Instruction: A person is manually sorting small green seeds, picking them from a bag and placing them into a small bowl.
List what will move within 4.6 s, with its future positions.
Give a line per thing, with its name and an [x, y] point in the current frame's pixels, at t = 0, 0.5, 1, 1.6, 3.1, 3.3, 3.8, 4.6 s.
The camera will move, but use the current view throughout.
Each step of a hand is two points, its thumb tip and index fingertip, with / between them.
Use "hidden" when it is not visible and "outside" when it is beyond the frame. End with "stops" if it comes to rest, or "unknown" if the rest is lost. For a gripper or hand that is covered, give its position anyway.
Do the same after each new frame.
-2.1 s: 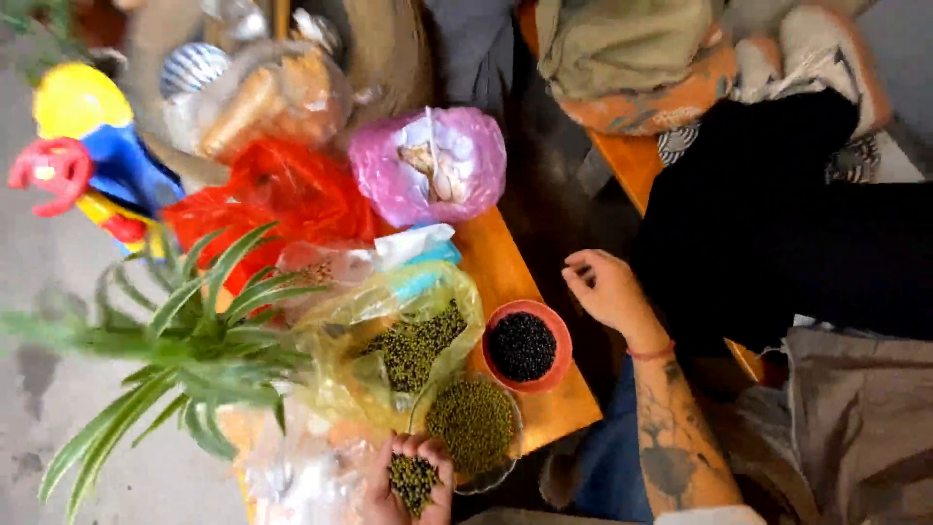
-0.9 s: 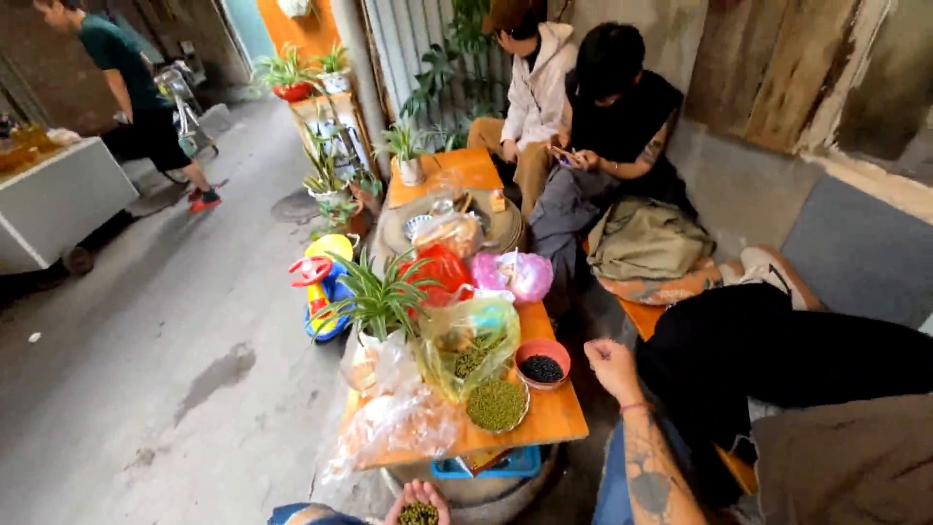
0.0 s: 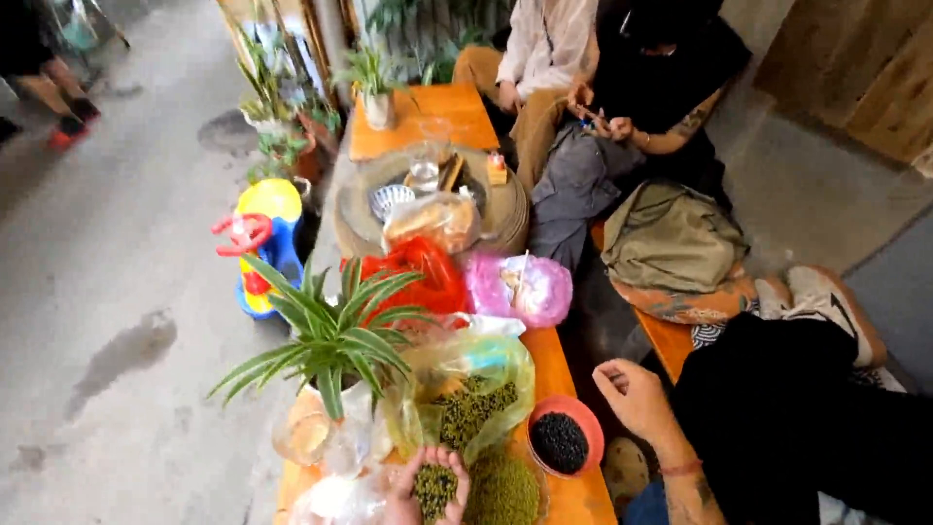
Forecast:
right hand: [597, 379]/[595, 380] [549, 351]/[547, 332] [452, 221]/[442, 185] [573, 306]/[586, 333] [552, 399]/[569, 418] stops

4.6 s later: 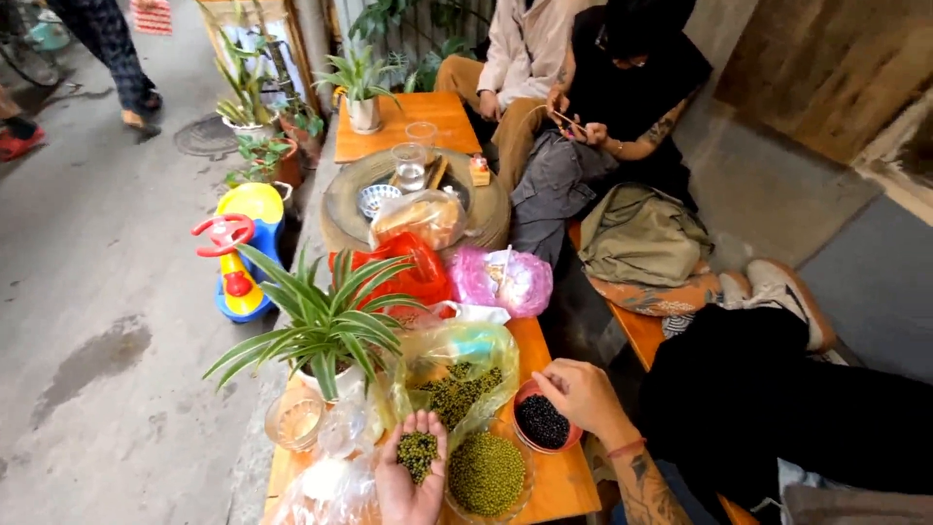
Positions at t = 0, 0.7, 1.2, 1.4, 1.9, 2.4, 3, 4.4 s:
handful of green and black seeds: [417, 454] [428, 454] [436, 454] [439, 454] [460, 451] stops
left hand: [401, 426]/[409, 417] [366, 446]/[376, 433] unknown
right hand: [537, 376]/[553, 392] [486, 385]/[486, 384] [470, 409]/[464, 399] [536, 405]/[540, 397] [497, 424]/[501, 430] [506, 428]/[507, 433] [485, 446]/[474, 437] [487, 445]/[467, 444]

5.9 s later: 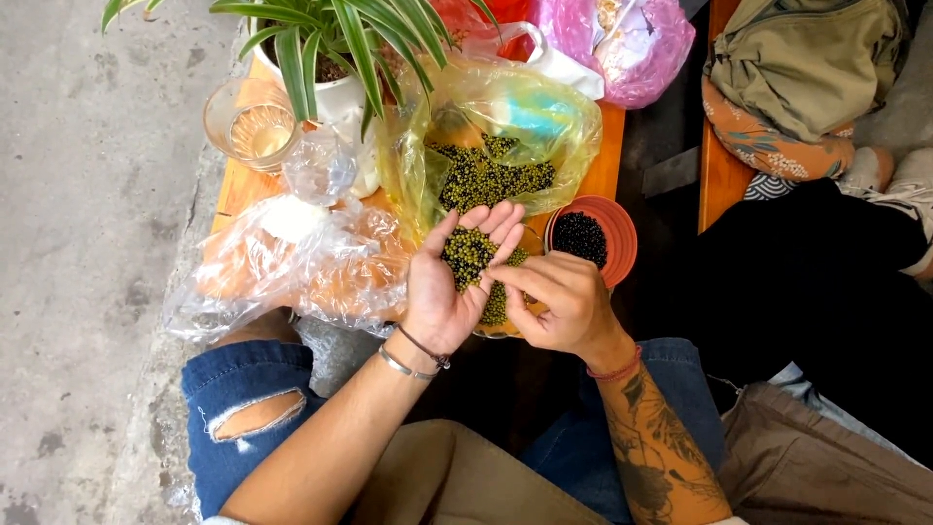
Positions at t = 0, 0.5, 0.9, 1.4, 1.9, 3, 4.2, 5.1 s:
right hand: [510, 279]/[485, 274] [503, 292]/[474, 284] [509, 290]/[482, 287] [503, 291]/[478, 285] [497, 298]/[468, 287] [503, 293]/[479, 288] stops

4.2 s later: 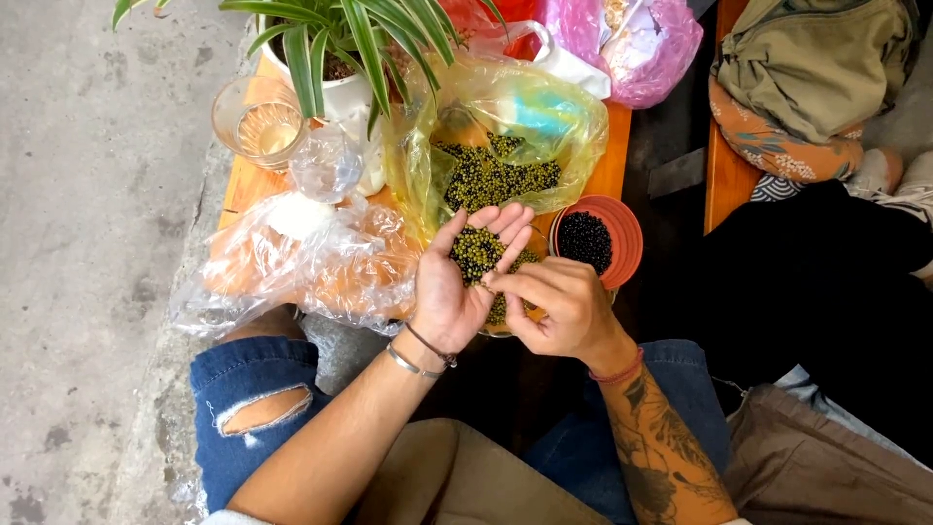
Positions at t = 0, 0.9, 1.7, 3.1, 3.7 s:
handful of green and black seeds: [477, 252] [476, 253] [476, 252] [435, 228] [438, 228]
left hand: [464, 216]/[498, 213] [465, 215]/[498, 212] [467, 214]/[498, 212] [418, 185]/[445, 177] [426, 188]/[448, 179]
right hand: [510, 290]/[484, 285] [511, 290]/[489, 290] [490, 286]/[480, 274] [503, 288]/[502, 282] [507, 281]/[502, 281]

